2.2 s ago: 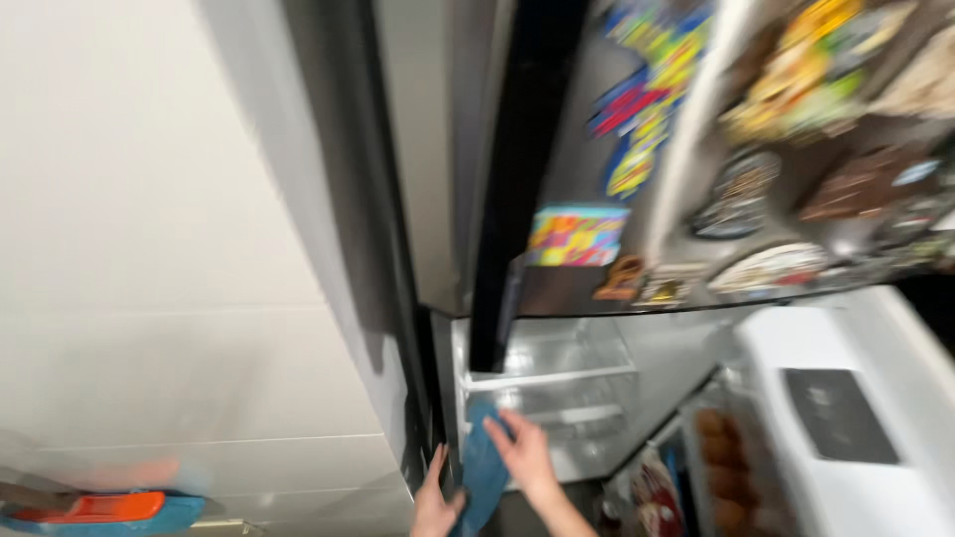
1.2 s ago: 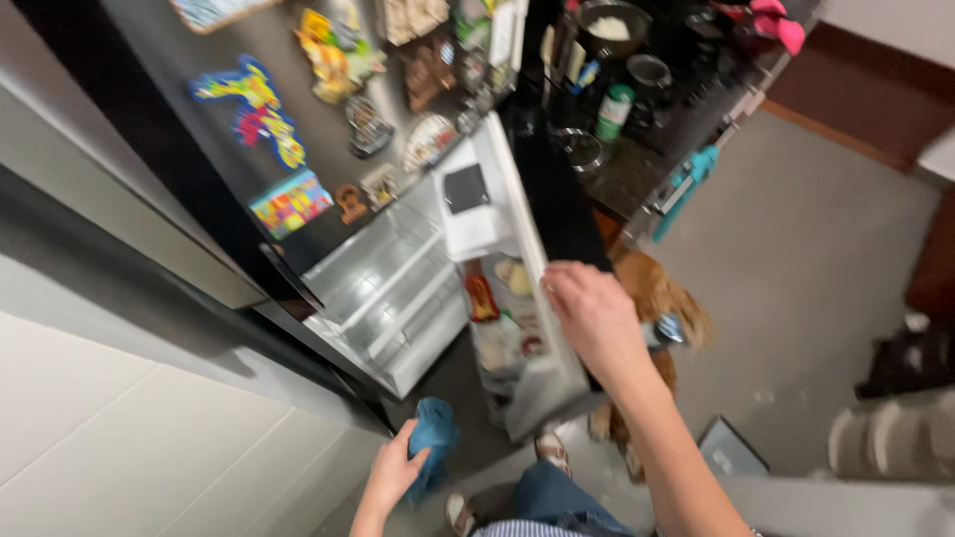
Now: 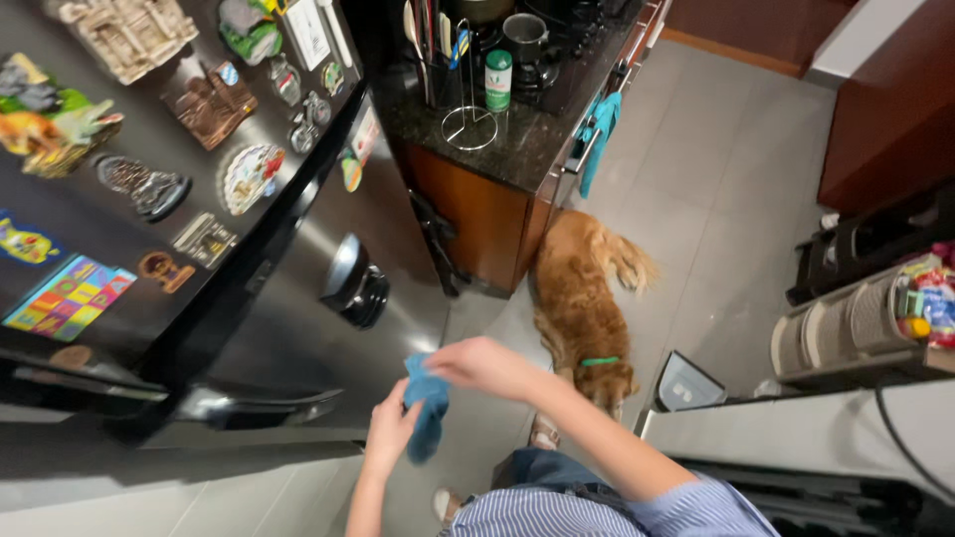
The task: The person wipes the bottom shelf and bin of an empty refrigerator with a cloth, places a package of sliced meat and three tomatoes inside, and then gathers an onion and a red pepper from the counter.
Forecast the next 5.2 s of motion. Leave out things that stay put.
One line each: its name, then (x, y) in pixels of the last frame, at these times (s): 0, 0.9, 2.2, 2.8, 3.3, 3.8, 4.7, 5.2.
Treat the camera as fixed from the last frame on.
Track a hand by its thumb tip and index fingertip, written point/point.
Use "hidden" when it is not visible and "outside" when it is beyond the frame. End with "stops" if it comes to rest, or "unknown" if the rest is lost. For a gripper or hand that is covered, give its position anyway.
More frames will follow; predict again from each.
blue cleaning cloth: (425, 406) (569, 239) (509, 152) stops
left hand: (422, 401)/(418, 386) (540, 207)/(559, 186) (596, 144)/(606, 146) (757, 86)/(761, 93) (896, 89)/(900, 96) outside outside outside
right hand: (431, 377)/(422, 375) (638, 259)/(630, 256) (736, 195)/(730, 196) (903, 135)/(896, 134) outside outside outside outside

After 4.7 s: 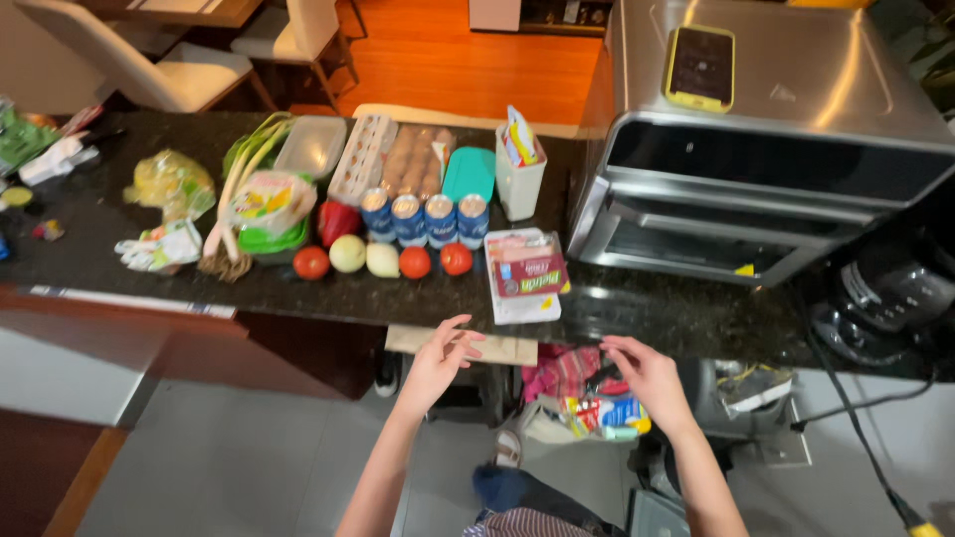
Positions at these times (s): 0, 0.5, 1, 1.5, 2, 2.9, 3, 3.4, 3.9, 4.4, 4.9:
maroon package of sliced ham: (527, 267) (524, 267) (531, 265) (492, 248) (427, 241) (482, 276) (492, 286) (503, 329) (564, 447) outside outside
white mozzarella cheese package: (525, 306) (525, 306) (525, 306) (525, 306) (514, 275) (520, 285) (522, 290) (520, 336) (612, 426) outside outside
left hand: (467, 340)/(471, 319) (483, 284)/(479, 276) (484, 283)/(482, 270) (450, 207)/(479, 215) (419, 222)/(412, 208) (460, 243)/(471, 246) (472, 254)/(478, 255) (497, 287)/(506, 255) (590, 401)/(597, 377) outside outside
right hand: (609, 353)/(600, 343) (531, 277)/(553, 262) (561, 255)/(562, 253) (521, 253)/(522, 252) (517, 291)/(536, 291) (525, 298)/(529, 309) (524, 304)/(527, 311) (522, 358)/(525, 365) (607, 498)/(601, 476) outside outside

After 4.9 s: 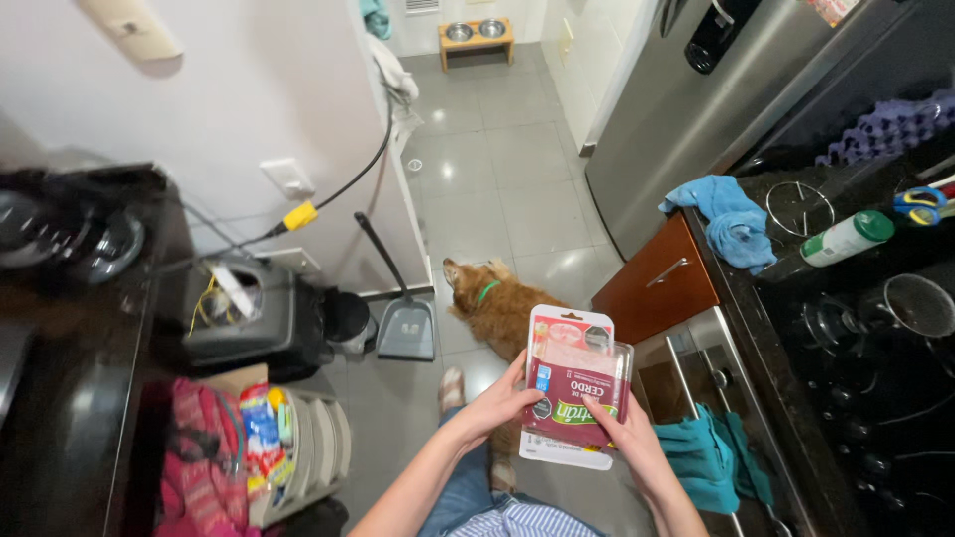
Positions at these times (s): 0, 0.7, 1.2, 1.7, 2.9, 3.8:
lower refrigerator door: (686, 97) (686, 97) (686, 97) (686, 97) (686, 97) (690, 26)
maroon package of sliced ham: (577, 388) (508, 175) (480, 111) outside outside outside
white mozzarella cheese package: (569, 340) (477, 11) outside outside outside outside
left hand: (543, 390)/(540, 343) (491, 170)/(493, 159) (466, 107)/(465, 113) outside outside outside
right hand: (583, 398)/(590, 380) (510, 173)/(531, 172) (486, 106)/(498, 108) outside outside outside

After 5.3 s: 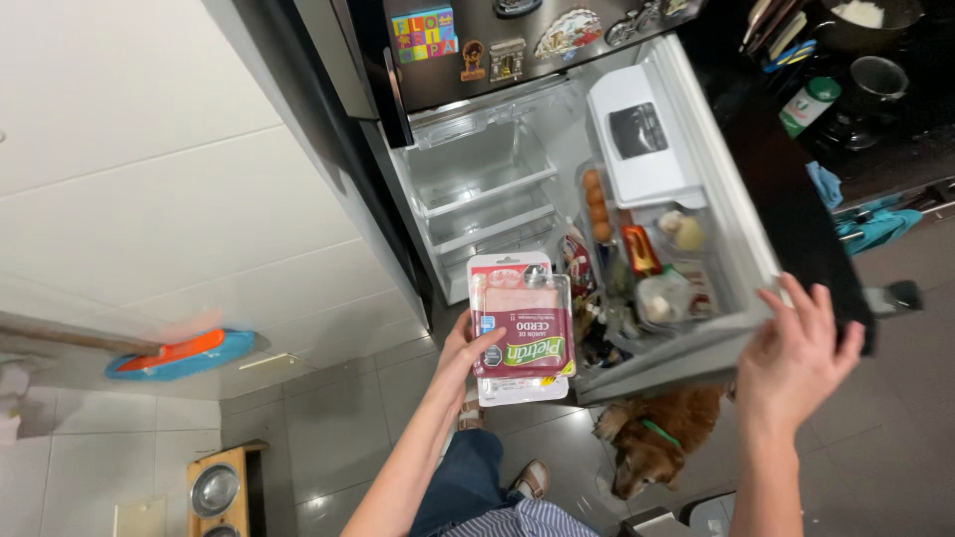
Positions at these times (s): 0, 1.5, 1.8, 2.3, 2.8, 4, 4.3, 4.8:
lower refrigerator door: (701, 239) (674, 247) stops
maroon package of sliced ham: (522, 327) (520, 191) (517, 182) (507, 165) (478, 139) (469, 126) (468, 121) hidden
white mozzarella cheese package: (512, 277) (517, 224) (515, 218) (510, 200) (479, 173) (472, 154) (470, 142) hidden
left hand: (503, 330)/(487, 308) (439, 128)/(449, 128) (462, 157)/(463, 153) (465, 161)/(482, 171) (459, 149)/(465, 157) (455, 130)/(430, 129) (479, 186)/(488, 187) (458, 153)/(453, 144)
right hand: (769, 321)/(762, 292) (520, 184)/(524, 189) (517, 176)/(522, 180) (494, 150)/(519, 163) (520, 143)/(506, 151) (499, 169)/(502, 162) (493, 176)/(497, 158) (501, 191)/(501, 175)

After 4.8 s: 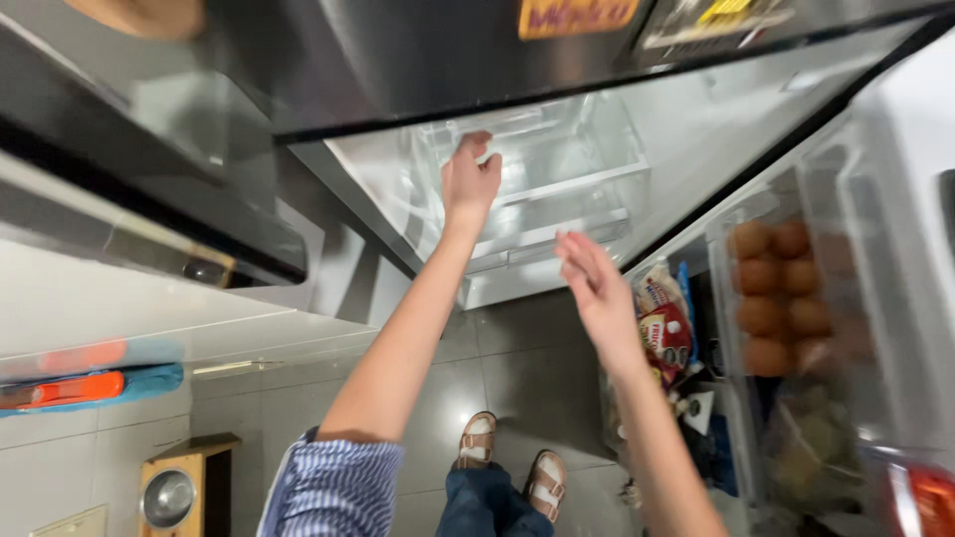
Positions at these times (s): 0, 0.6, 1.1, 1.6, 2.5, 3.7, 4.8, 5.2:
lower refrigerator door: (806, 328) (806, 328) outside (821, 472) (575, 375) (721, 334) hidden hidden
left hand: (496, 157)/(489, 138) (518, 471)/(543, 406) outside outside outside/(226, 486) outside outside outside
right hand: (567, 268)/(571, 231) outside/(683, 454) unknown

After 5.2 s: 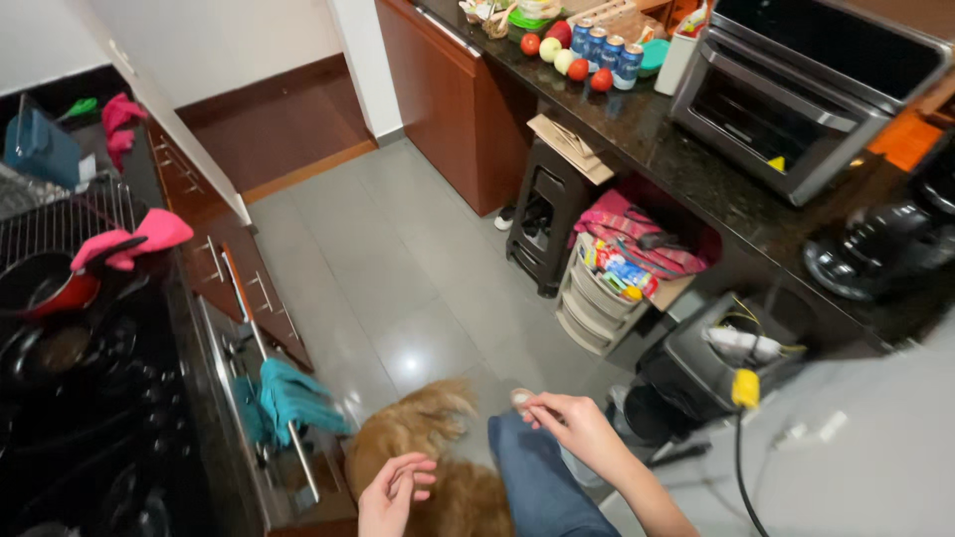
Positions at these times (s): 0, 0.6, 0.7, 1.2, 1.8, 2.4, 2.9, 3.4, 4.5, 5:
red tomato: (601, 81) (601, 81) (601, 81) (601, 81) (601, 81) (592, 81) (579, 54) (543, 62) (531, 54) (528, 66)
red tomato: (577, 70) (577, 70) (577, 70) (577, 70) (577, 70) (577, 70) (577, 70) (573, 70) (547, 42) (537, 60)
left hand: (409, 472)/(424, 460) (482, 209)/(496, 203) (494, 204)/(507, 196) (527, 131)/(538, 130) (514, 71)/(524, 70) (533, 68)/(543, 64) (553, 45)/(553, 50) (549, 32)/(550, 50) (538, 15)/(543, 25) (532, 21)/(536, 43)
right hand: (532, 413)/(522, 412) (580, 181)/(576, 184) (595, 173)/(589, 175) (622, 179)/(620, 179) (579, 84)/(583, 77) (587, 87)/(587, 64) (576, 53)/(575, 32) (569, 51)/(573, 35) (542, 22)/outside (536, 15)/(531, 14)

